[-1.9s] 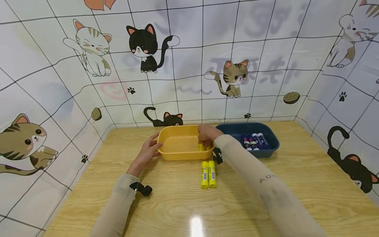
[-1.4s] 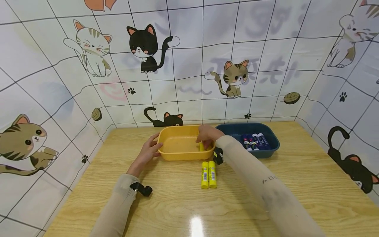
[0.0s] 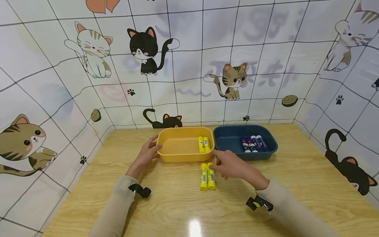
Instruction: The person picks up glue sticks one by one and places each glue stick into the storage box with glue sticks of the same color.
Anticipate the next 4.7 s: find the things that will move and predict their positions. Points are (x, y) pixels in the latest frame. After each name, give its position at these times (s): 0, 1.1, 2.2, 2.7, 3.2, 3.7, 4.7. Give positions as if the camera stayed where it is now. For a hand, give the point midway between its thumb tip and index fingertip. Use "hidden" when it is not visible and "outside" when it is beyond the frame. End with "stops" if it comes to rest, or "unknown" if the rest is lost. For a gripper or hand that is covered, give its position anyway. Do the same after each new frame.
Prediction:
yellow glue stick: (211, 176) (211, 176) (212, 175) (212, 172) (212, 170) (211, 168) (202, 147)
right hand: (211, 165) (210, 171) (211, 172) (210, 170) (210, 168) (210, 166) (200, 144)

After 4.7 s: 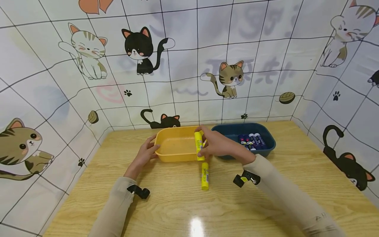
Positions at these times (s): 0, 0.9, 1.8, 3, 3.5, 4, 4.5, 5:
yellow glue stick: (200, 146) (191, 133) (193, 140) (193, 145) stops
right hand: (198, 144) (190, 128) (193, 137) (196, 141) (195, 140) (201, 155) (206, 168) (205, 168)

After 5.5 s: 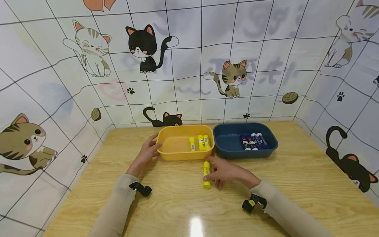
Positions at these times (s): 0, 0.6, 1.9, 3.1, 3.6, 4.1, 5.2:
yellow glue stick: (207, 175) (208, 175) (206, 176) (192, 136) (185, 133) (186, 137) (189, 142)
right hand: (206, 170) (207, 170) (205, 172) (191, 132) (184, 131) (185, 134) (189, 142)

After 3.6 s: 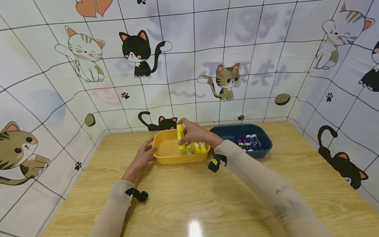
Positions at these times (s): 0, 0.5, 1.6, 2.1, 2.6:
yellow glue stick: (181, 137) (181, 140) (185, 146) stops
right hand: (179, 134) (181, 137) (185, 145) (185, 147) (186, 141)

